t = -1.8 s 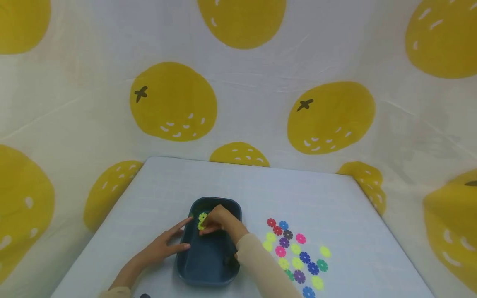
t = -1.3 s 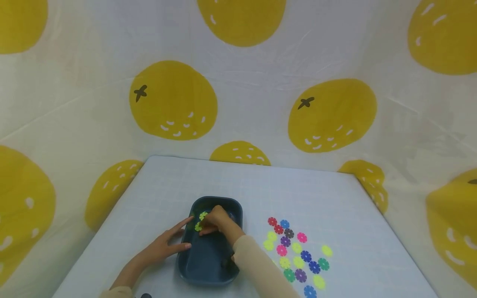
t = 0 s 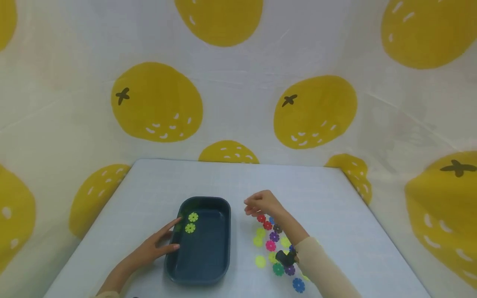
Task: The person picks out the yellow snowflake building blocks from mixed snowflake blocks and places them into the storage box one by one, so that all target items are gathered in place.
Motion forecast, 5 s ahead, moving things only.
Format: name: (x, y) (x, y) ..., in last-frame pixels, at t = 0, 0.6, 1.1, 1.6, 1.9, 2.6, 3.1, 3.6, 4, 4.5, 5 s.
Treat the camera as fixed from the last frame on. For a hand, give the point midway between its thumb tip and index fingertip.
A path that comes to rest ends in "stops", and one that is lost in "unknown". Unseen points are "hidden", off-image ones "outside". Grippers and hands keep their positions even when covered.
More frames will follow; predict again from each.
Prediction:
yellow snowflake block: (261, 233) (261, 233) (261, 233) (261, 233) (262, 232) (265, 230) (267, 227) (269, 227) (270, 225) (267, 225) (260, 225)
right hand: (243, 204) (263, 229) (260, 233) (260, 234) (261, 235) (262, 234) (264, 231) (266, 230) (267, 229) (263, 227) (258, 227)

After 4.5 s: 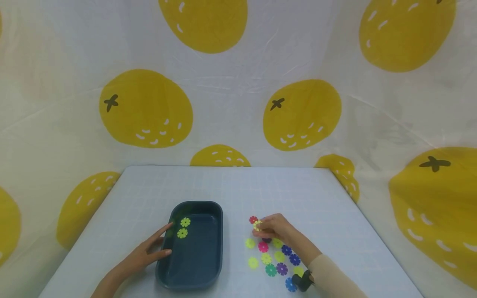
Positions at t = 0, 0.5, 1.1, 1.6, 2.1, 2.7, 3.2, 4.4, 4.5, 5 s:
yellow snowflake block: (258, 226) (251, 226) (247, 225) (242, 225) (237, 224) (230, 224) (226, 224) (215, 226) (214, 227) (209, 231)
right hand: (255, 228) (249, 228) (244, 227) (238, 226) (233, 225) (227, 225) (222, 224) (211, 228) (209, 228) (205, 231)

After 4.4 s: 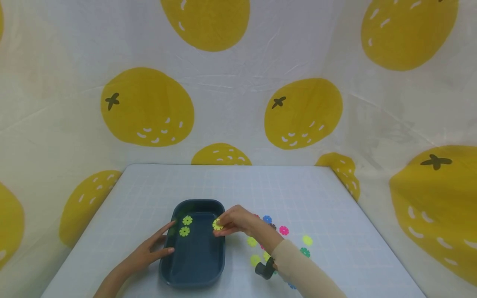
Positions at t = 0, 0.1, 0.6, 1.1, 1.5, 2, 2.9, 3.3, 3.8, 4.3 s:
yellow snowflake block: (218, 224) (217, 225) (212, 229) (208, 230) (206, 231) (204, 231) (193, 229) (192, 227) (187, 226) (183, 230)
right hand: (213, 226) (212, 226) (207, 230) (203, 232) (201, 232) (198, 231) (188, 231) (187, 230) (184, 227) (180, 231)

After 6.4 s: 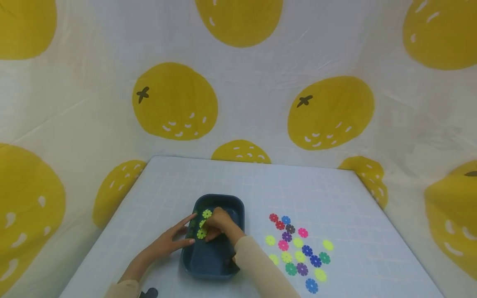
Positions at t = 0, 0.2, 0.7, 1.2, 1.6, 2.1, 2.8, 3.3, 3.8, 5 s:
yellow snowflake block: (271, 240) (271, 240) (271, 240) (271, 240) (271, 240) (271, 240) (271, 240) (271, 240) (274, 239) (270, 228)
right hand: (205, 228) (205, 225) (197, 214) (220, 209) (255, 229) (270, 242) (269, 242) (270, 243) (273, 244) (268, 229)

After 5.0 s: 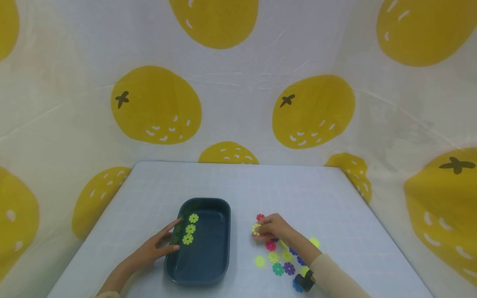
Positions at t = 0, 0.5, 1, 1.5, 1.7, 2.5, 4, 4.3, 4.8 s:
yellow snowflake block: (256, 229) (255, 230) (253, 228) (251, 227) (251, 228) (246, 226) (238, 228) (235, 229) (231, 231)
right hand: (254, 231) (253, 230) (251, 229) (248, 229) (247, 229) (243, 227) (234, 230) (231, 231) (227, 232)

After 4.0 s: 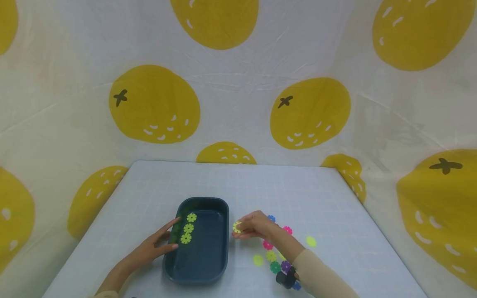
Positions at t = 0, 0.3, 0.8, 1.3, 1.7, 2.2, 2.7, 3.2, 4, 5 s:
yellow snowflake block: (237, 227) (234, 228) (230, 229) (224, 228) (221, 227) (216, 225) (211, 226) (207, 226) (202, 223) (192, 219)
right hand: (233, 229) (230, 229) (226, 230) (219, 229) (216, 228) (212, 227) (207, 228) (202, 228) (196, 225) (187, 220)

